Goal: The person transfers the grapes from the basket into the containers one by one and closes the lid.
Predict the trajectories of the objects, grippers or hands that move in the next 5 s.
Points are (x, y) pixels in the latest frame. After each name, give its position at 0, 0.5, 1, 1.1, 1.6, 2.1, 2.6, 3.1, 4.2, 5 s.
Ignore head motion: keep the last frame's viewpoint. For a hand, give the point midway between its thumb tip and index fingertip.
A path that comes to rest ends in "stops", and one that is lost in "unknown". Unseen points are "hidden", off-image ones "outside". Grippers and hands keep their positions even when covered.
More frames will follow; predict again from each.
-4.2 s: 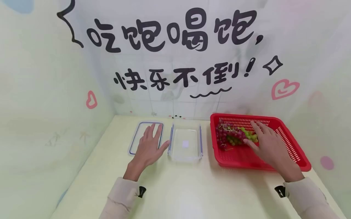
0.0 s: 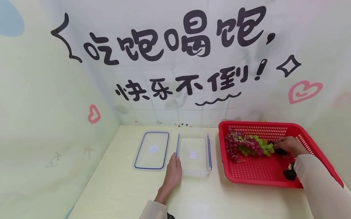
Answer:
small black grape bunch: hidden (276, 140) (267, 127) (263, 126) (248, 121) (241, 121) (231, 123) (224, 126) (201, 131) (190, 139)

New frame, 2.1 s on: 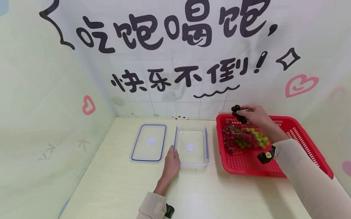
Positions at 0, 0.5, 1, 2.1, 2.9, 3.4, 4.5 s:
small black grape bunch: (239, 114) (230, 117) (223, 119) (199, 125) (189, 132) (186, 133) (183, 134)
right hand: (232, 110) (223, 112) (215, 117) (193, 121) (183, 129) (182, 129) (178, 131)

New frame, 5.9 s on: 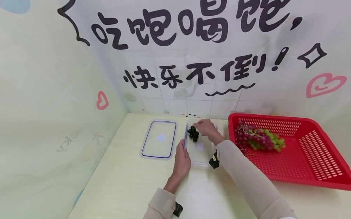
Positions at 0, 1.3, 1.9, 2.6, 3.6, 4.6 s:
right hand: (191, 124) (201, 114) (211, 113) (222, 113) (237, 118) (243, 129)

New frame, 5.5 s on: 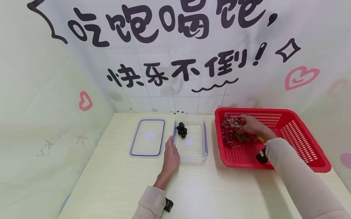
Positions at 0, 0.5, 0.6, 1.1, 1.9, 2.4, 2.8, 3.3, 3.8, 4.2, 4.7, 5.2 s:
red grape bunch: (244, 128) (244, 127) (244, 126) (241, 124) (230, 119) (222, 118) (216, 117) (211, 118) (206, 120) (202, 121) (200, 124) (198, 127)
right hand: (230, 126) (230, 124) (231, 123) (229, 119) (222, 112) (214, 109) (209, 108) (203, 109) (198, 111) (195, 113) (193, 116) (191, 118)

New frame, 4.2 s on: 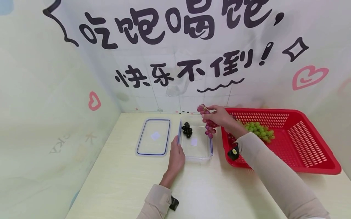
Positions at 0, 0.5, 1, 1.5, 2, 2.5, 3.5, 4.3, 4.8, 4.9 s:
red grape bunch: (207, 120) (205, 124) (203, 127) (201, 130) (199, 131) (198, 131) (196, 133) stops
right hand: (200, 112) (199, 116) (197, 118) (195, 122) (194, 124) (193, 124) (191, 126) (190, 128) (192, 124) (192, 123)

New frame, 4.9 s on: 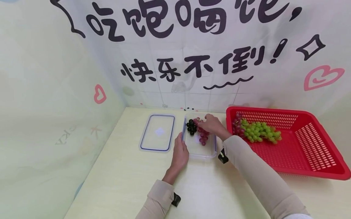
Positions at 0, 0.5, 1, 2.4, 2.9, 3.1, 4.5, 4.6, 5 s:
right hand: (197, 120) (200, 119) (208, 112) (229, 122) (227, 121) (228, 122) (232, 120) (232, 119) (232, 116)

